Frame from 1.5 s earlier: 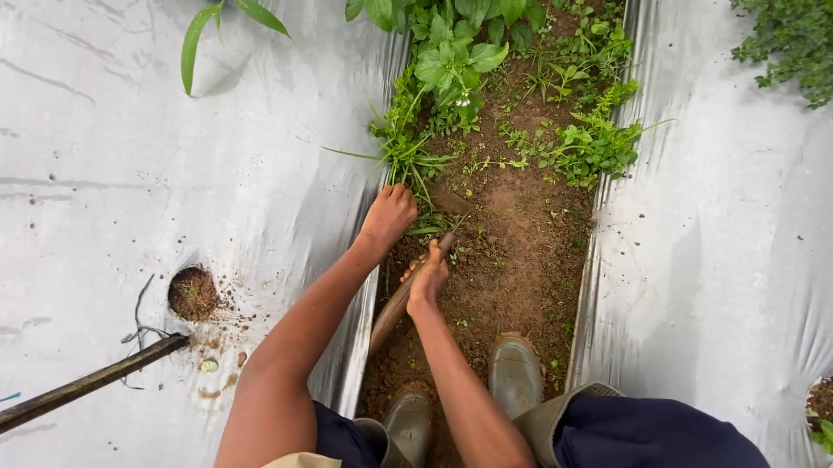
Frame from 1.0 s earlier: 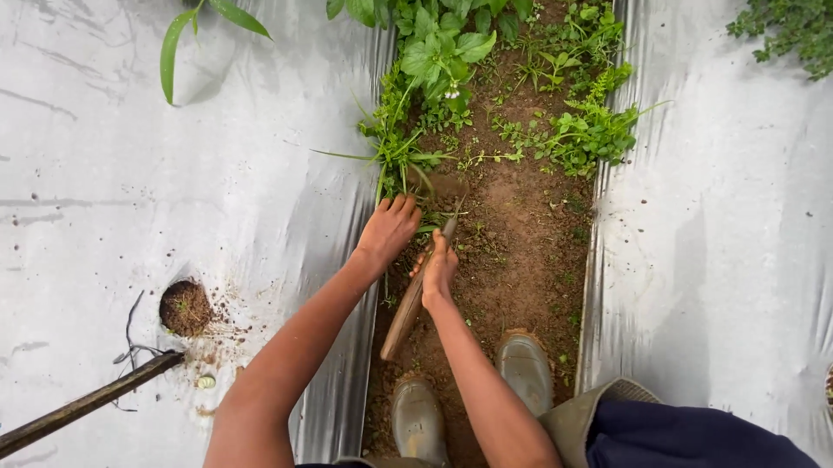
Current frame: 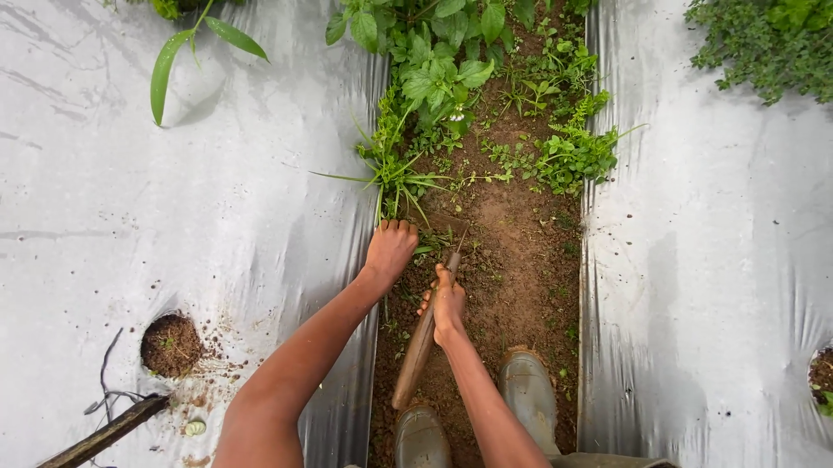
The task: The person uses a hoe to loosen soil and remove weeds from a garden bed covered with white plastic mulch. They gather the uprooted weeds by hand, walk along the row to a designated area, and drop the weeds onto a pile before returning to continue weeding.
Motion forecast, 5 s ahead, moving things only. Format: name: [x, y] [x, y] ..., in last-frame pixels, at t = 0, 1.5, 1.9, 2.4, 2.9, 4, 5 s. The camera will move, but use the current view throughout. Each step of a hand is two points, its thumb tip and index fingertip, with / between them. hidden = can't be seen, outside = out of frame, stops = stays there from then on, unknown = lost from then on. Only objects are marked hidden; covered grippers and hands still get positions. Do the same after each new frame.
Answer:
small hoe with wooden handle: [442, 283] [461, 276] [458, 273] [465, 266] [460, 270] [448, 270] [445, 270]
left hand: [404, 236]/[405, 234] [394, 248]/[398, 247] [395, 248]/[399, 247] [394, 249]/[400, 248] [394, 251]/[399, 249] [392, 231]/[392, 210] [397, 255]/[396, 257]
right hand: [437, 264]/[432, 283] [444, 264]/[443, 277] [444, 263]/[440, 278] [449, 255]/[445, 268] [446, 262]/[442, 273] [430, 259]/[432, 272] [430, 260]/[429, 271]

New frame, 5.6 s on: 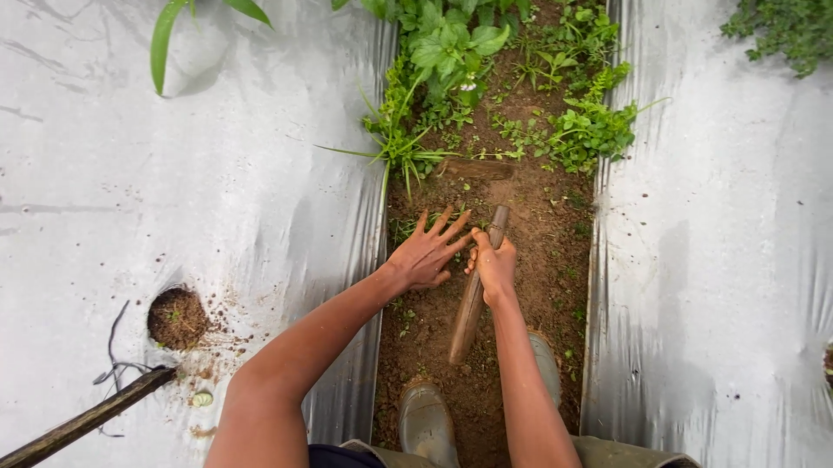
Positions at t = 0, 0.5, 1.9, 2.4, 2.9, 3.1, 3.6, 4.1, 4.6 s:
small hoe with wooden handle: [489, 242] [467, 282] [518, 269] [477, 287] [469, 281] [466, 281] [484, 272] [554, 270] [513, 311]
left hand: [445, 270]/[472, 232] [416, 243]/[423, 239] [436, 252]/[446, 243] [433, 243]/[443, 217] [426, 249]/[430, 228] [453, 221]/[436, 183] [431, 210]/[422, 193] [440, 248]/[454, 233] [487, 272]/[492, 262]
right hand: [476, 233]/[472, 241] [465, 263]/[465, 271] [514, 251]/[510, 258] [471, 270]/[468, 276] [462, 264]/[461, 271] [455, 263]/[458, 270] [462, 266]/[464, 272] [534, 260]/[533, 267] [513, 291]/[512, 301]

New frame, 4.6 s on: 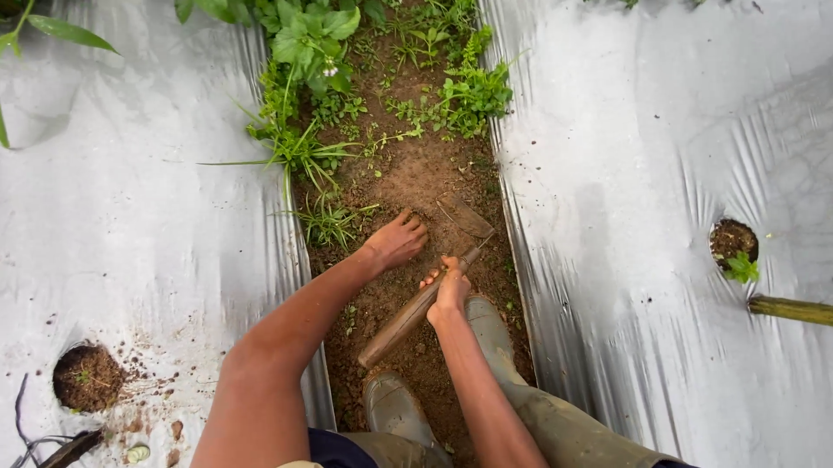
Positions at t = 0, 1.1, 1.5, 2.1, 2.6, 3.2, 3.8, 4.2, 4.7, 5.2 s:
small hoe with wooden handle: [445, 276] [429, 244] [409, 266] [416, 247] [413, 251] [439, 247] [414, 254] [421, 215] [389, 201] [384, 173]
left hand: [416, 246]/[419, 236] [321, 252]/[323, 249] [319, 228]/[326, 225] [320, 239]/[325, 231] [318, 232]/[320, 230] [328, 237]/[333, 234] [327, 244]/[332, 240] [341, 219]/[344, 215] [327, 166]/[309, 133] [317, 139]/[306, 132]
right hand: [441, 257]/[442, 267] [416, 258]/[418, 262] [394, 274]/[396, 278] [399, 254]/[399, 258] [400, 253]/[404, 259] [429, 258]/[435, 265] [397, 254]/[398, 261] [408, 215]/[406, 218] [376, 206]/[374, 212] [379, 193]/[377, 195]

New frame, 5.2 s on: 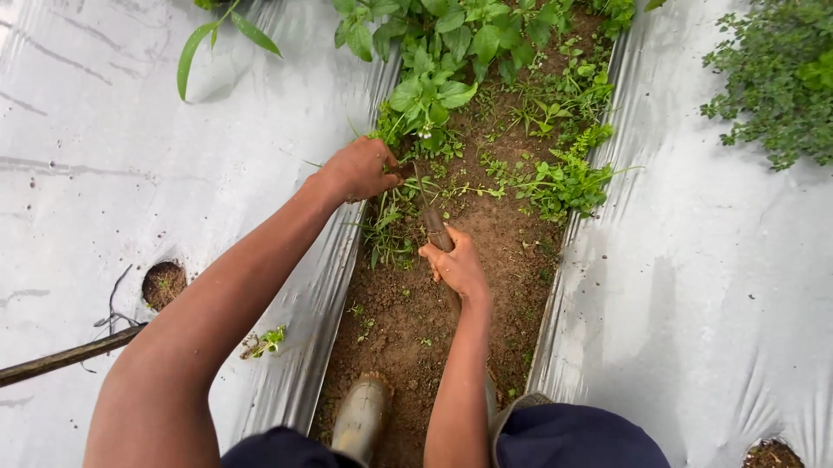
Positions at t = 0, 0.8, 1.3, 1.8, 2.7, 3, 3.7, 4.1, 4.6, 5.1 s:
small hoe with wooden handle: [439, 234] [487, 248] [539, 257] [446, 261] [446, 259] [460, 247] [447, 235] [454, 234] [448, 235] [446, 251]
left hand: [398, 179]/[394, 167] [412, 206]/[411, 193] [402, 217]/[403, 214] [425, 220]/[433, 190] [404, 246]/[407, 234] [407, 244]/[405, 232] [400, 240]/[397, 222] [402, 242]/[398, 225] [404, 246]/[398, 231] [404, 248]/[398, 232]
right hand: [426, 249]/[425, 249] [472, 258]/[474, 261] [518, 248]/[518, 249] [433, 255]/[432, 256] [438, 249]/[436, 250] [447, 239]/[447, 241] [434, 226]/[432, 231] [439, 226]/[439, 229] [437, 229]/[435, 233] [434, 241]/[430, 246]

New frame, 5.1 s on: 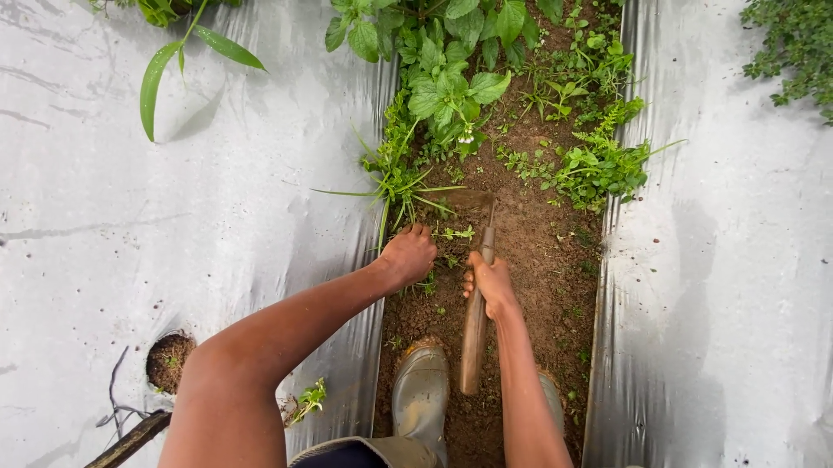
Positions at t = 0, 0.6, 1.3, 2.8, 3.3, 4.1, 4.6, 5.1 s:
small hoe with wooden handle: [484, 264] [477, 251] [461, 246] [467, 248] [479, 239] [464, 238] [461, 244] [469, 238]
long-bladed grassy weed clump: [398, 187] [397, 181] [391, 180] [401, 179] [403, 196] [419, 201] stops
left hand: [430, 265]/[420, 249] [403, 208]/[410, 181] [384, 207]/[390, 200] [419, 199]/[413, 179] [402, 213]/[406, 200] [407, 239]/[409, 230] [410, 234]/[413, 227] [405, 222]/[404, 205]
right hand: [470, 256]/[465, 261] [462, 242]/[464, 249] [445, 242]/[443, 247] [452, 243]/[449, 247] [464, 231]/[463, 239] [450, 232]/[446, 239] [449, 238]/[445, 245] [454, 232]/[452, 238]

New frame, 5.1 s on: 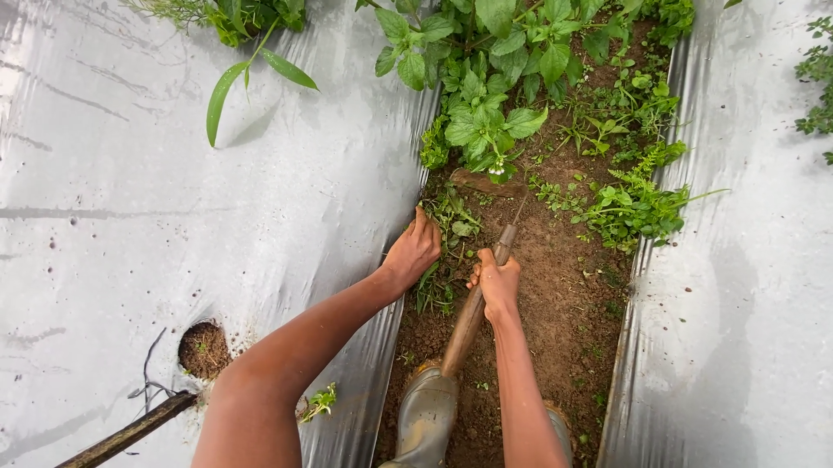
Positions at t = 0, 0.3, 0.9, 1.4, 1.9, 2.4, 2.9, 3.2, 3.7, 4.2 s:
small hoe with wooden handle: [492, 263] [490, 267] [481, 272] [489, 267] [496, 265] [481, 270] [487, 276] [477, 278] [494, 271] [517, 266]
long-bladed grassy weed clump: [448, 217] [448, 217] [448, 217] [448, 217] [448, 217] [448, 217] [447, 239] [450, 240] [451, 234] [458, 260]
left hand: [430, 239]/[431, 223] [423, 237]/[429, 229] [425, 263]/[439, 249] [432, 255]/[439, 240] [431, 251]/[436, 248] [427, 256]/[437, 238] [435, 249]/[441, 227] [437, 249]/[438, 225] [445, 251]/[444, 231] [451, 277]/[451, 254]
right hand: [478, 255]/[475, 260] [475, 260]/[473, 264] [466, 266]/[464, 271] [477, 263]/[474, 268] [481, 259]/[477, 263] [469, 266]/[464, 273] [473, 272]/[469, 274] [463, 274]/[460, 277] [478, 271]/[477, 272] [498, 262]/[496, 265]

